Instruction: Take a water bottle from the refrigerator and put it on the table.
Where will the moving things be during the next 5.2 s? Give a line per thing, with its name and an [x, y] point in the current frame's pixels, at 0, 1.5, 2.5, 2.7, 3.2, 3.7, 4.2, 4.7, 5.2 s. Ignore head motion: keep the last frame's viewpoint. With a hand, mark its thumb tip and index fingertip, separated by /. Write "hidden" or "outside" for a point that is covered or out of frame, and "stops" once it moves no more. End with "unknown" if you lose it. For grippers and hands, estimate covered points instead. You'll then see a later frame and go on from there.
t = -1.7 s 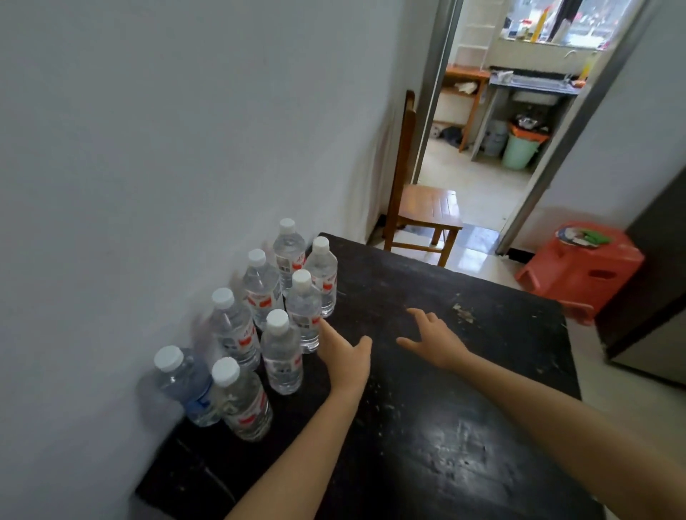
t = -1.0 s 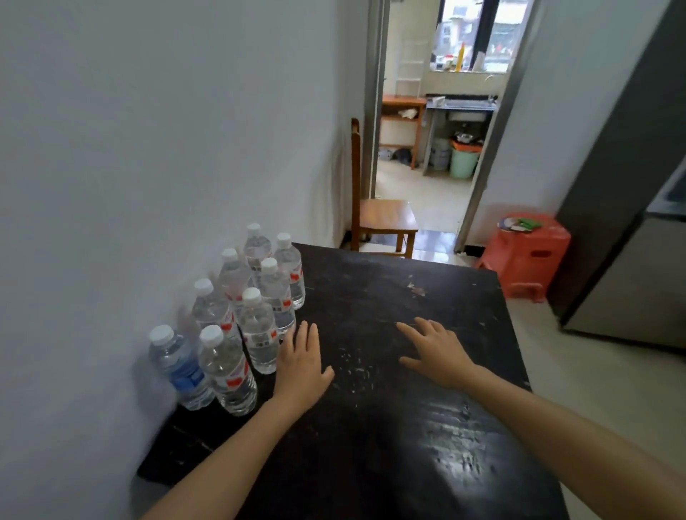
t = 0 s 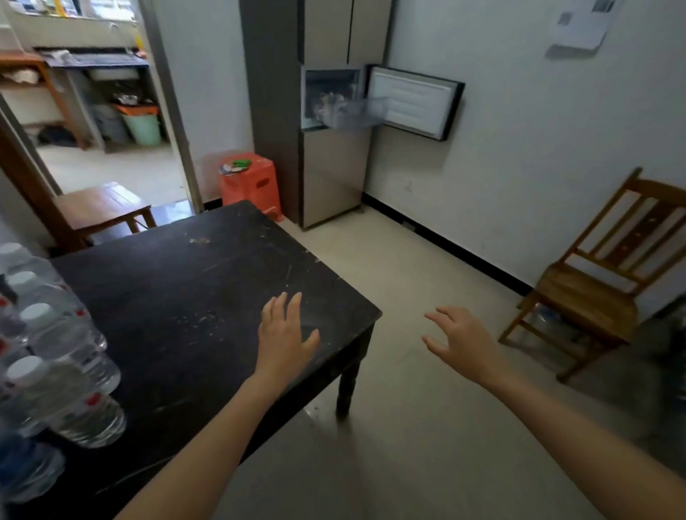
left hand: [316, 324]/[295, 288] [410, 210]/[393, 192] [411, 177]/[395, 166] [395, 171]/[380, 161] [361, 139]/[347, 129] [360, 128]/[349, 120] [370, 119]/[362, 113] [357, 112]/[350, 107] [346, 100]/[340, 94]
right hand: [426, 345]/[429, 320] [482, 210]/[480, 197] [447, 172]/[441, 165] [433, 164]/[428, 158] [405, 138]/[402, 133] [401, 128]/[398, 123] [401, 119]/[397, 116] [388, 111]/[384, 106] [372, 101]/[369, 96]

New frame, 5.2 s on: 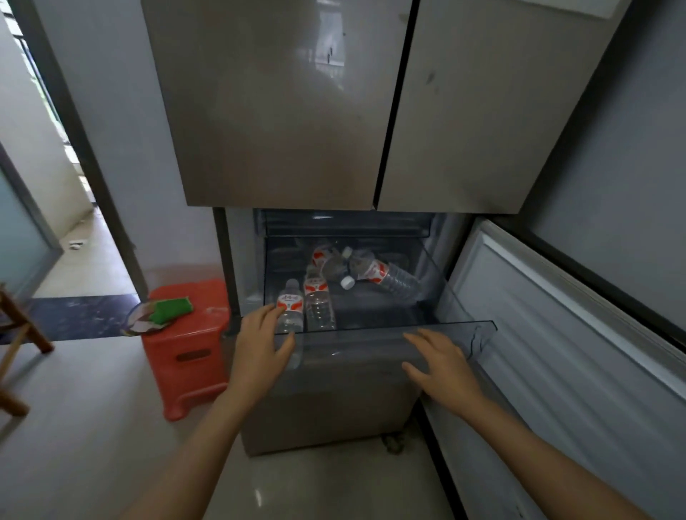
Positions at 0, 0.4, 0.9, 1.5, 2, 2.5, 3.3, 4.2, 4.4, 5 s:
clear water bottle with red label: [384, 274] [384, 274] [384, 274] [367, 271] [398, 282] [435, 299] [439, 304] [437, 301] [439, 299] [425, 278]
clear water bottle with red label: [333, 265] [333, 265] [333, 265] [333, 265] [333, 265] [333, 265] [351, 284] [360, 298] [372, 276] [343, 260]
left hand: [289, 337]/[282, 308] [301, 310]/[297, 292] [305, 300]/[288, 296] [304, 301]/[285, 302] [309, 305]/[292, 303] [340, 312]/[332, 301] [352, 296]/[380, 283] [350, 338]/[379, 310] [379, 288]/[375, 256] [361, 258]/[330, 226]
right hand: [400, 358]/[404, 326] [401, 320]/[402, 306] [373, 289]/[372, 263] [369, 290]/[370, 269] [385, 281]/[392, 247] [423, 303]/[443, 267] [423, 304]/[450, 275] [423, 303]/[448, 272] [425, 300]/[452, 271] [410, 285]/[434, 238]

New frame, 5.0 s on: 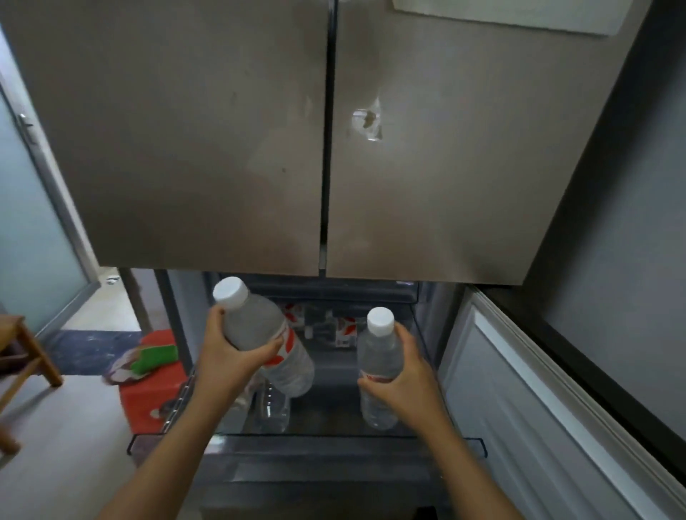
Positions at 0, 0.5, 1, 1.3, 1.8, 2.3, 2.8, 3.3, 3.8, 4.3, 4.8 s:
clear water bottle with red label: [379, 369] [212, 308] outside outside outside hidden hidden hidden hidden hidden hidden
clear water bottle with red label: [267, 340] outside hidden hidden hidden hidden hidden hidden hidden hidden hidden
left hand: [284, 340]/[247, 296] outside outside unknown
right hand: [354, 379]/[385, 318] [196, 337]/[211, 239] outside outside outside unknown

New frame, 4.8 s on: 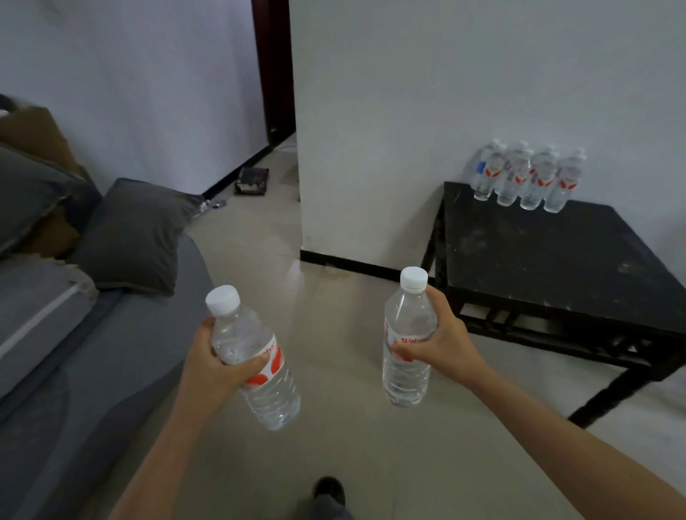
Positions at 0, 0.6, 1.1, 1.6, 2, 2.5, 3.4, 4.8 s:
clear water bottle with red label: [408, 338] [383, 240] [366, 204] [381, 218] [425, 207] [448, 208] [492, 209] [525, 200]
clear water bottle with red label: [254, 359] [268, 241] [275, 177] [308, 185] [361, 176] [386, 185] [472, 182] [492, 199]
left hand: [276, 355]/[238, 315] [276, 224]/[255, 207] [276, 163]/[271, 148] [306, 164]/[310, 159] [367, 164]/[365, 149] [393, 172]/[390, 158] [475, 170]/[478, 160] [499, 188]/[498, 177]
right hand: [391, 345]/[411, 283] [364, 233]/[383, 194] [343, 190]/[367, 163] [359, 197]/[388, 177] [407, 189]/[435, 168] [432, 189]/[458, 174] [480, 187]/[511, 183] [516, 181]/[542, 178]

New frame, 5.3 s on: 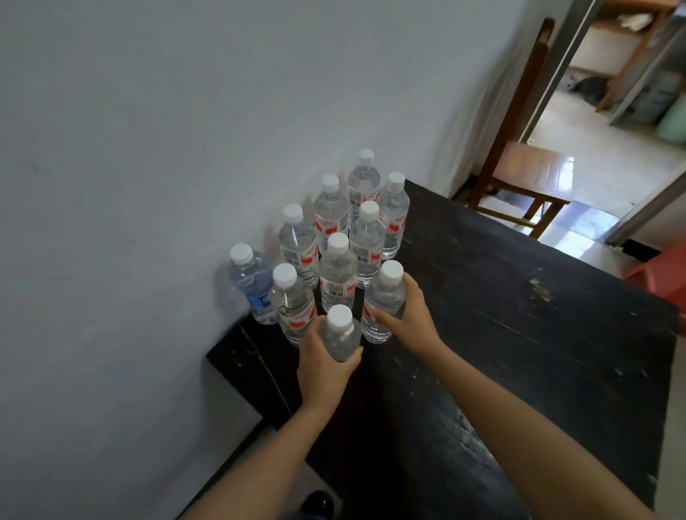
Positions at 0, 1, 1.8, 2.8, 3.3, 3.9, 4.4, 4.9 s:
left hand: [365, 347]/[324, 314] [309, 389]/[283, 354] outside unknown
right hand: [369, 312]/[396, 271] [431, 401]/[455, 361] outside unknown

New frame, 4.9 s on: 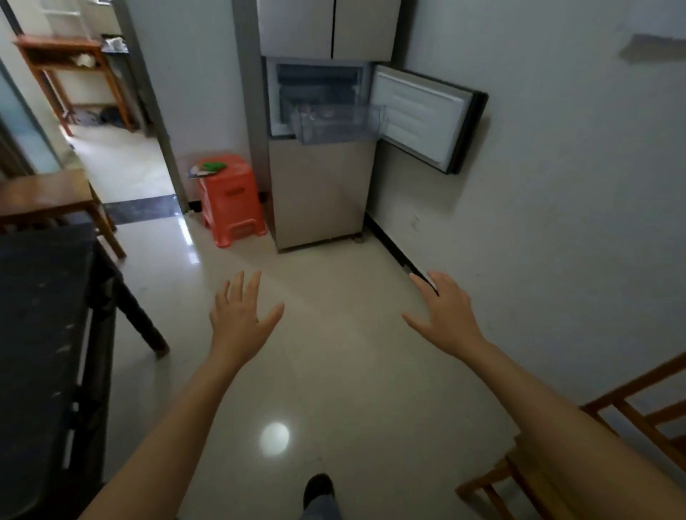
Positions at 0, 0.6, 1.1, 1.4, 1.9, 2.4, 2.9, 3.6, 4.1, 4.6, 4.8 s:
left hand: [279, 301]/[254, 267] [265, 220]/[240, 206] [270, 157]/[249, 141] [269, 154]/[250, 141] [280, 116]/[268, 108] [296, 110]/[290, 112] [310, 95]/[304, 98] [312, 97]/[301, 106] [309, 105]/[301, 105] stops
right hand: [401, 310]/[412, 281] [342, 211]/[344, 186] [339, 150]/[340, 132] [337, 147]/[338, 132] [326, 122]/[330, 114] [333, 124]/[338, 115] [333, 100]/[332, 99] [321, 108]/[318, 103] [302, 112]/[305, 111] [300, 118]/[304, 116] [308, 114]/[309, 106]

